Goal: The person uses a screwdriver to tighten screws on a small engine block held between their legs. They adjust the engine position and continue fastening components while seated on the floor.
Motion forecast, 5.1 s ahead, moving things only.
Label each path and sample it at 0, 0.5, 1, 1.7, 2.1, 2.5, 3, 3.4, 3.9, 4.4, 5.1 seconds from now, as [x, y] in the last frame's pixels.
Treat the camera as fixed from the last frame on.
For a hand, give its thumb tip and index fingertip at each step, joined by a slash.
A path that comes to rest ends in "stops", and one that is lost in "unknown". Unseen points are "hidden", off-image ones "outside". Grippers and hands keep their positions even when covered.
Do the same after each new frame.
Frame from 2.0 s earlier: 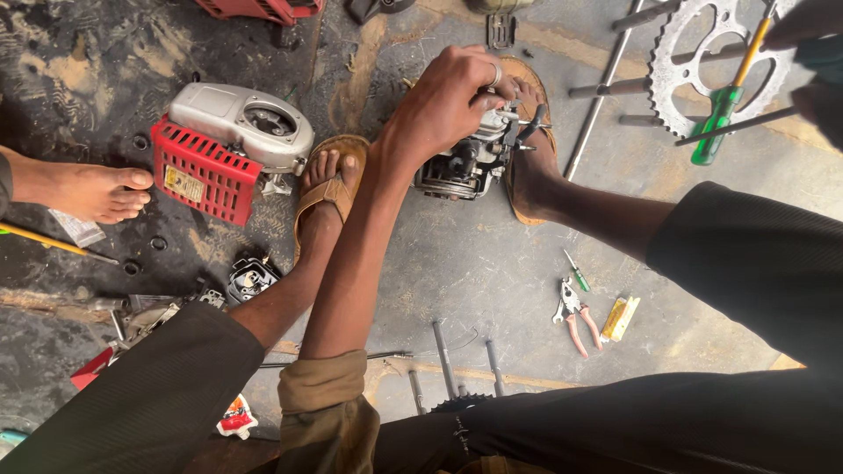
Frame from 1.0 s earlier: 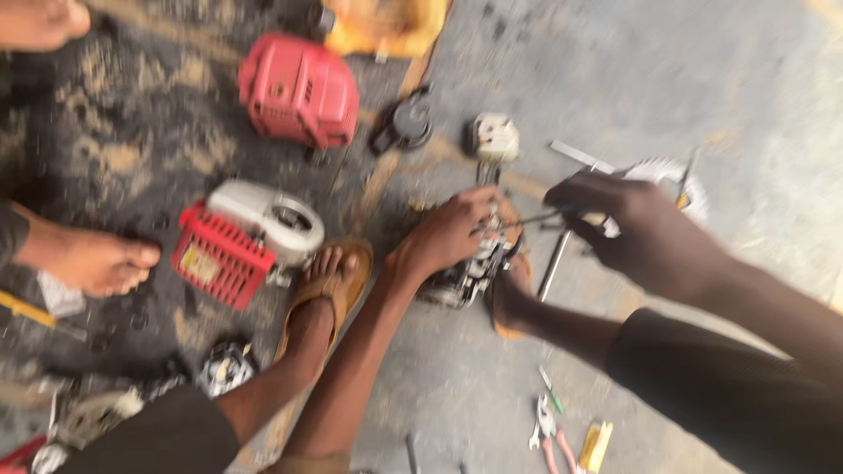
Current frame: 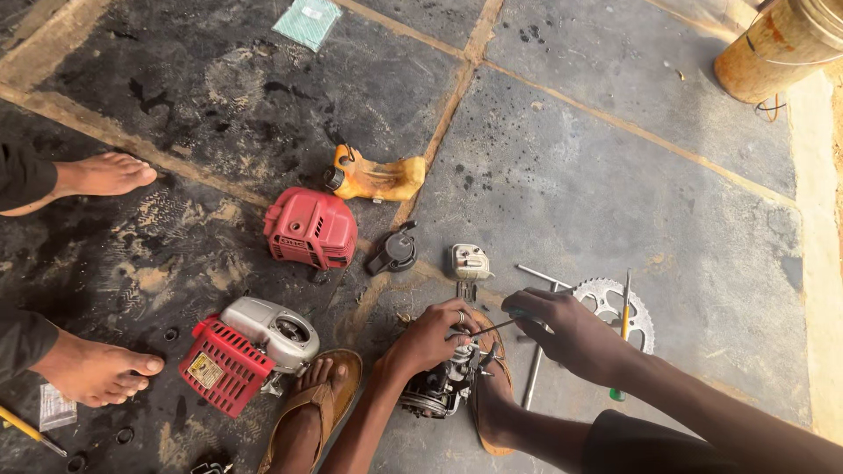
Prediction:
teal T-handle screwdriver: [516, 317] [505, 319] [499, 316] [498, 306] [508, 301] [500, 303] [510, 305] [505, 302] [504, 297] [507, 299] [504, 314]
left hand: [472, 343]/[474, 331] [472, 344]/[477, 333] [476, 337]/[478, 327] [482, 327]/[486, 321] [475, 326]/[489, 313] [493, 317]/[493, 314] [484, 317]/[502, 308] [496, 316]/[493, 314] [490, 313]/[495, 312] [493, 316]/[495, 321] [497, 327]/[489, 320]
right hand: [516, 324]/[506, 310] [514, 335]/[493, 318] [520, 321]/[483, 302] [540, 307]/[489, 272] [517, 314]/[525, 302] [518, 282]/[555, 318] [523, 323]/[502, 298] [523, 276]/[538, 284] [535, 307]/[473, 306] [534, 315]/[485, 294] [542, 306]/[479, 288]

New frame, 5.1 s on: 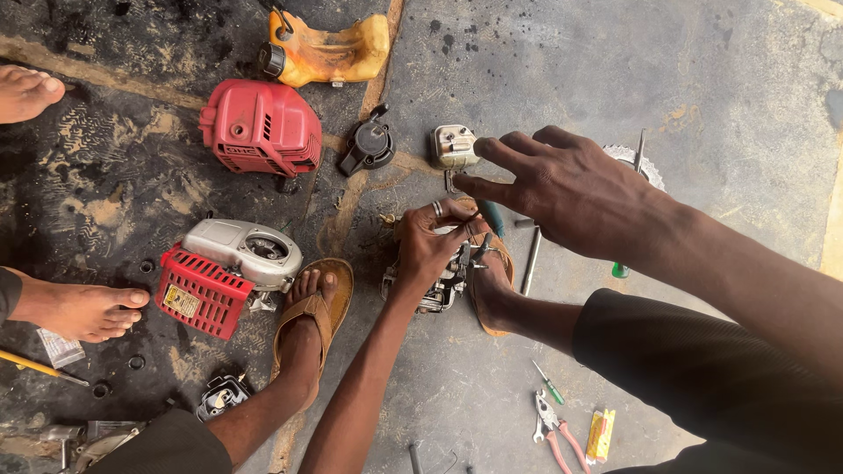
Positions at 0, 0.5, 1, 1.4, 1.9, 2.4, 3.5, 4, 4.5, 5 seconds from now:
teal T-handle screwdriver: [487, 213] [487, 208] [493, 220] [489, 211] [492, 195] [495, 201] [483, 208] [486, 201] stops
left hand: [484, 225]/[475, 219] [480, 221]/[487, 222] [485, 225]/[489, 217] [483, 224]/[485, 215] [482, 224]/[486, 212] [479, 226]/[484, 210] [474, 226]/[474, 212] [480, 227]/[477, 208] [474, 255]/[458, 202] [473, 254]/[461, 203]
right hand: [532, 197]/[454, 186] [484, 184]/[501, 171] [504, 204]/[485, 184] [525, 213]/[487, 189] [526, 196]/[516, 183] [527, 198]/[539, 205] [550, 215]/[469, 215] [570, 196]/[480, 209] [517, 206]/[480, 189] [480, 191]/[458, 180]

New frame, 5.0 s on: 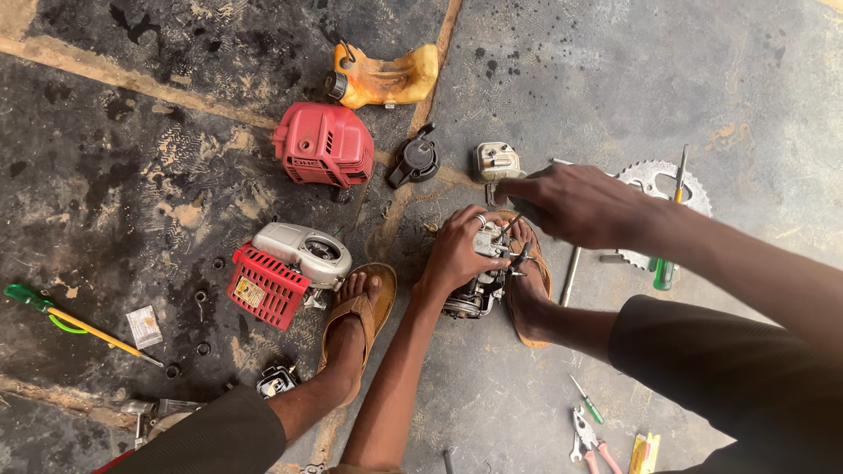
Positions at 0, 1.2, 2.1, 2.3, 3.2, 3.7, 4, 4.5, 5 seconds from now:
teal T-handle screwdriver: [520, 211] [533, 214] [511, 194] [516, 207] [526, 203] [525, 214] [520, 212] stops
right hand: [516, 205]/[496, 196] [550, 205]/[569, 217] [499, 184]/[526, 211] [490, 187]/[476, 199] [512, 172]/[492, 167] [555, 224]/[536, 206] [550, 228]/[532, 199] [535, 222]/[513, 190] [513, 216]/[515, 195]

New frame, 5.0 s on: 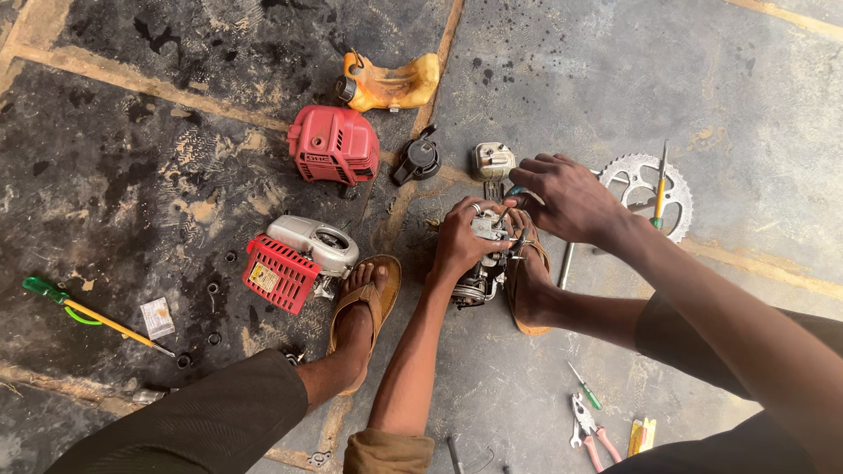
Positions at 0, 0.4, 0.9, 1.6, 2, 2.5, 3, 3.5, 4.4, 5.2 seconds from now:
teal T-handle screwdriver: [515, 194] [515, 190] [512, 185] [527, 167] [504, 158] [506, 154] [503, 154] [491, 168] [472, 169] [420, 197]
left hand: [510, 245]/[497, 210] [510, 245]/[498, 211] [510, 244]/[497, 208] [515, 246]/[490, 201] [517, 242]/[486, 199] [516, 239]/[484, 197] [517, 241]/[483, 198] [516, 241]/[485, 208] [515, 237]/[484, 198] [515, 238]/[488, 202]
right hand: [511, 200]/[512, 183] [513, 203]/[510, 184] [503, 190]/[510, 185] [506, 163]/[525, 168] [487, 157]/[503, 155] [490, 147]/[512, 164] [486, 154]/[499, 159] [480, 190]/[469, 195] [457, 170]/[436, 161] [445, 195]/[427, 209]

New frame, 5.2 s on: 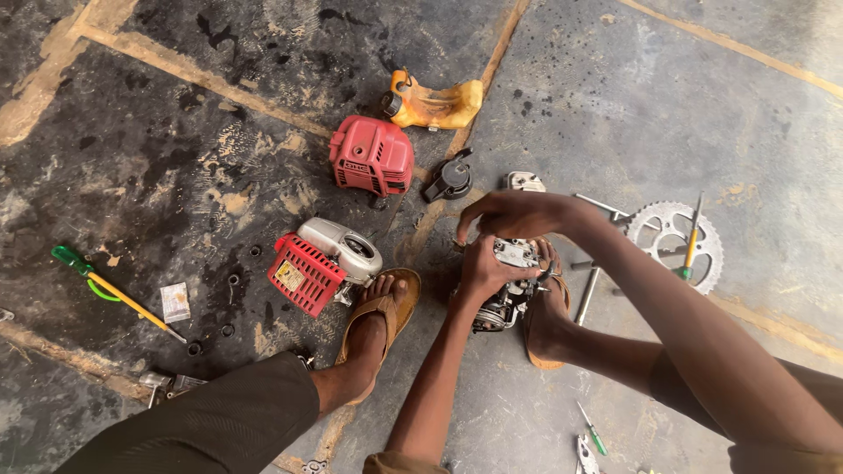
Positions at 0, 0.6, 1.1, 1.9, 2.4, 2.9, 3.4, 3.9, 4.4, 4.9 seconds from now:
small metal engine block: [506, 284] [494, 267] [483, 282] [481, 284] [483, 277] stops
teal T-handle screwdriver: [456, 225] [402, 243] [703, 117] hidden hidden [576, 392] stops
left hand: [538, 275]/[513, 236] [518, 270]/[497, 230] [514, 269]/[475, 227] [509, 276]/[485, 232] [519, 261]/[487, 226] [516, 247]/[486, 221] [504, 233]/[486, 224] stops
right hand: [478, 225]/[457, 236] [391, 363]/[362, 347] [616, 201]/[606, 178] [526, 273]/[534, 241] [524, 268]/[523, 254] [550, 285]/[538, 266] [535, 281]/[528, 266] [530, 260]/[524, 246] [526, 259]/[520, 242] [520, 259]/[520, 246]

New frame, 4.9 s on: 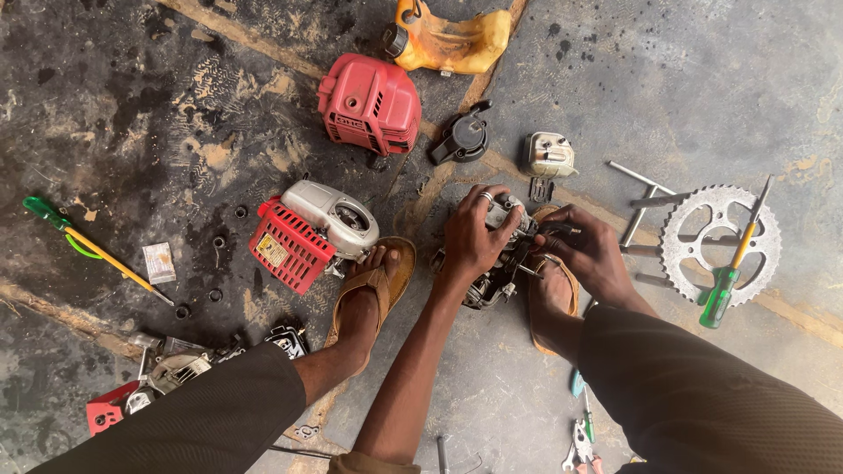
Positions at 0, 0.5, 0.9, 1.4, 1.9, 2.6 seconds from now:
left hand: [520, 207]/[504, 191] [520, 207]/[505, 190] [538, 233]/[509, 192] [540, 232]/[513, 194] [527, 215]/[509, 196] [525, 209]/[509, 193]
right hand: [539, 241]/[541, 224] [543, 230]/[549, 227] [570, 223]/[563, 216] [560, 243]/[554, 229] [555, 245]/[549, 233] [551, 250]/[545, 240]

